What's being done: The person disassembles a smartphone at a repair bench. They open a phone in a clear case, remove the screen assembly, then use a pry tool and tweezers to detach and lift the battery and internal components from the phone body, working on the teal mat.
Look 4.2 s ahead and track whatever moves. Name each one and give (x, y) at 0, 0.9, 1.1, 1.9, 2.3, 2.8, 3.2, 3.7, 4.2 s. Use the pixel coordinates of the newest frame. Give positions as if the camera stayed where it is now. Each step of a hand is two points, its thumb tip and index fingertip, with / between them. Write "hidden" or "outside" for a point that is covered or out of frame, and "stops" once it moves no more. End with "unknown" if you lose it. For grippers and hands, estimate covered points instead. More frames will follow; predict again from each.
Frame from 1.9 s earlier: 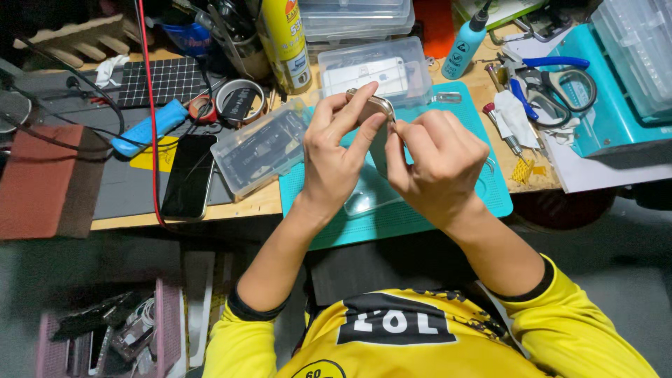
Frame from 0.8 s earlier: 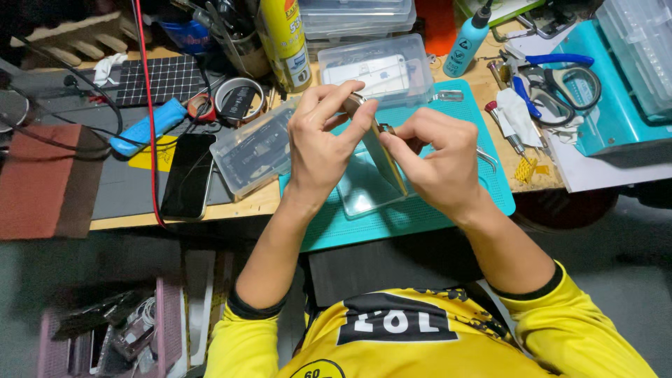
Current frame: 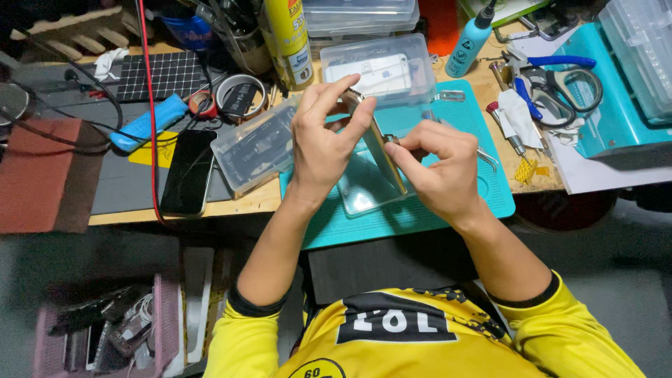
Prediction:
gold smartphone body: (377, 142) (386, 153) (380, 145) (362, 117) (358, 133) (392, 172) (392, 177) stops
phone screen assembly: (382, 141) (391, 152) (384, 144) (406, 96) (406, 63) (384, 89) (380, 87) (376, 90) (370, 81)
small metal pry tool: (391, 140) (464, 109) hidden hidden hidden hidden hidden hidden hidden
curved metal tweezers: (484, 155) (484, 155) (484, 155) (484, 155) (484, 155) (484, 155) (484, 155) (484, 155) (454, 131)
left hand: (372, 105)/(359, 77) (378, 124)/(352, 86) (373, 121)/(341, 74) (373, 144)/(327, 57) (372, 162)/(332, 119) (373, 205)/(382, 191) (394, 238)/(388, 196) (367, 119)/(369, 111) (360, 122)/(358, 107)
right hand: (388, 145)/(397, 149) (458, 117)/(469, 106) (454, 103)/(468, 95) (412, 137)/(397, 63) (421, 67)/(407, 67) (397, 80)/(398, 80) (394, 83)/(394, 79) (418, 94)/(408, 74) (463, 144)/(463, 127)

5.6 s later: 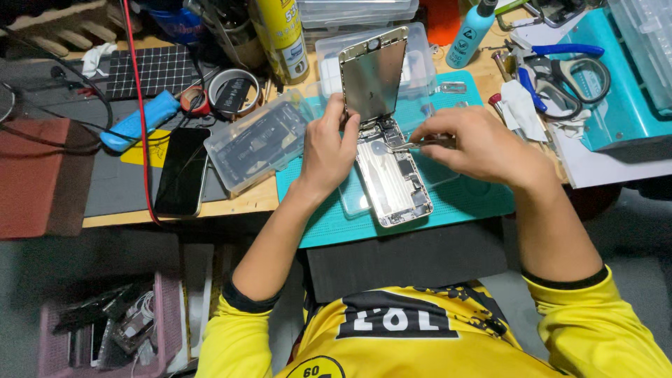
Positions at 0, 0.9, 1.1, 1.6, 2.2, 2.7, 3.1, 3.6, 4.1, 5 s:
curved metal tweezers: (428, 143) (427, 133) (426, 132) (426, 131) (427, 129) (427, 133) (428, 135) (427, 128) stops
right hand: (424, 152)/(416, 138) (431, 138)/(431, 126) (431, 138)/(431, 126) (432, 138)/(430, 124) (434, 135)/(433, 122) (433, 137)/(432, 125) (433, 138)/(433, 125) (432, 133)/(435, 121) (432, 135)/(434, 124) (430, 130)/(437, 122)

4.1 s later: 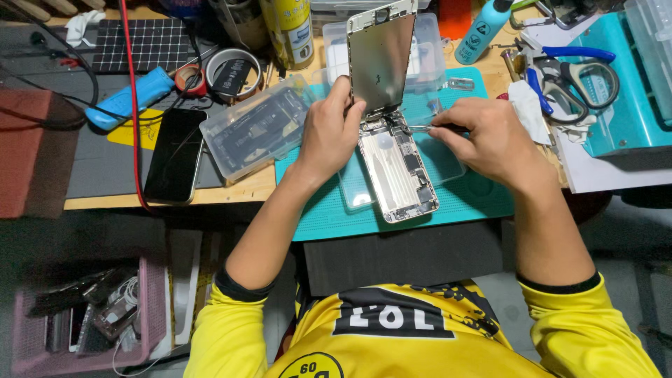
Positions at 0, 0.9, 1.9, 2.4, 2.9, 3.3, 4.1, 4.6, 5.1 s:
gold smartphone body: (397, 168) (397, 168) (397, 168) (397, 168) (397, 168) (397, 168) (476, 99) (451, 106) (411, 112)
phone screen assembly: (379, 56) (377, 56) (376, 55) (372, 56) (356, 35) (368, 41) (386, 94) (396, 99) (403, 95)
curved metal tweezers: (428, 128) (428, 125) (428, 126) (434, 107) (447, 96) (426, 131) (531, 60) (502, 70) (469, 86)
left hand: (361, 101)/(347, 102) (361, 102)/(350, 98) (361, 101)/(348, 98) (358, 100)/(344, 102) (327, 74)/(321, 67) (328, 69)/(326, 53) (351, 95)/(356, 80) (385, 82)/(380, 66) (386, 103)/(392, 96)
right hand: (434, 133)/(437, 122) (433, 127)/(440, 120) (432, 130)/(437, 122) (441, 114)/(441, 104) (429, 99)/(442, 85) (411, 143)/(415, 134) (501, 75)/(502, 69) (473, 81)/(474, 73) (440, 97)/(440, 91)

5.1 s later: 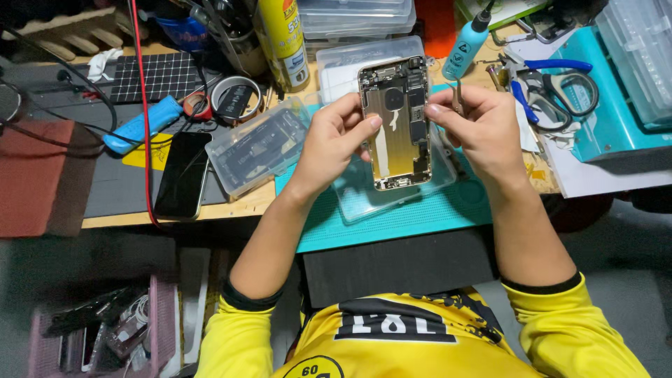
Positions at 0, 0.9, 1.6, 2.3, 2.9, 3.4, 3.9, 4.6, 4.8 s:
gold smartphone body: (396, 124) (363, 144) (365, 143) (366, 127) (358, 123) (359, 127) (343, 123) (333, 121) (335, 121)
curved metal tweezers: (458, 99) (421, 127) (421, 121) (437, 108) (450, 96) (466, 128) hidden hidden hidden
bronze precision screwdriver: hidden hidden hidden hidden (450, 156) (450, 156) (449, 123) (388, 123) (388, 123)
left hand: (378, 118)/(384, 111) (371, 111)/(362, 103) (351, 104)/(360, 94) (370, 129)/(382, 122) (363, 128)/(372, 120) (362, 125)/(369, 117) (355, 121)/(354, 107) (356, 122)/(351, 112) (360, 124)/(355, 113)
right hand: (431, 110)/(431, 105) (398, 141)/(401, 139) (401, 134)/(398, 134) (416, 124)/(407, 124) (448, 103)/(445, 88) (455, 135)/(472, 123) (448, 124)/(460, 125) (396, 132)/(395, 117) (396, 132)/(396, 119)

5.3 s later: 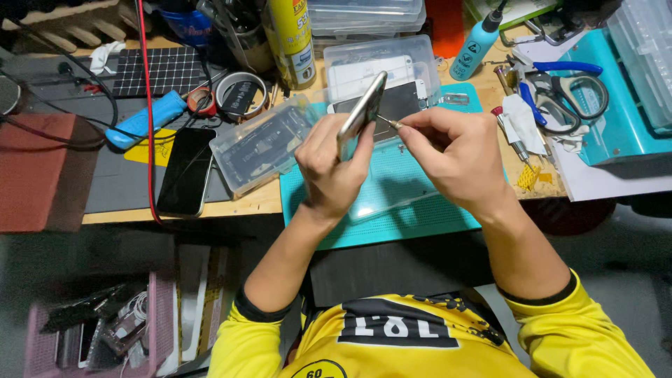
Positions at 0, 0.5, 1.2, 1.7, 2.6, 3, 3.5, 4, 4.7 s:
gold smartphone body: (362, 113) (364, 113) (361, 131) (367, 140) stops
bronze precision screwdriver: (398, 125) (399, 125) (422, 121) (409, 109) (415, 105) stops
left hand: (368, 127)/(360, 123) (371, 127)/(361, 125) (375, 127)/(367, 111) (382, 133)/(360, 95) stops
right hand: (403, 131)/(403, 124) (402, 127)/(404, 127) (394, 123)/(420, 92) (394, 117)/(416, 79) (399, 127)/(425, 66) (396, 123)/(424, 67) (398, 122)/(425, 63) (401, 124)/(424, 66) (399, 129)/(429, 69)

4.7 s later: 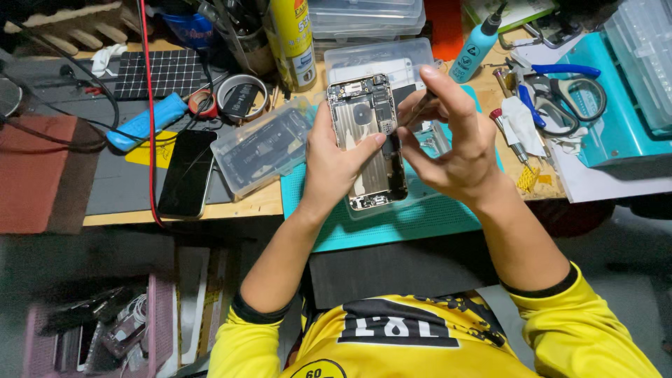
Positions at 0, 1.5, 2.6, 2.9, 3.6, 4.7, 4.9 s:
gold smartphone body: (366, 142) (347, 139) (372, 148) (370, 149) (382, 159) (349, 132) (349, 133)
bronze precision screwdriver: (418, 107) (458, 110) (492, 89) (482, 99) (459, 110) (455, 130) (447, 133)
left hand: (382, 133)/(360, 99) (349, 127)/(339, 102) (376, 137)/(367, 110) (375, 141)/(362, 122) (387, 151)/(377, 129) (353, 121)/(336, 89) (353, 122)/(337, 90)
right hand: (399, 131)/(429, 71) (428, 116)/(439, 104) (483, 84)/(485, 98) (483, 99)/(475, 97) (440, 111)/(452, 98) (440, 131)/(447, 127) (431, 134)/(442, 125)

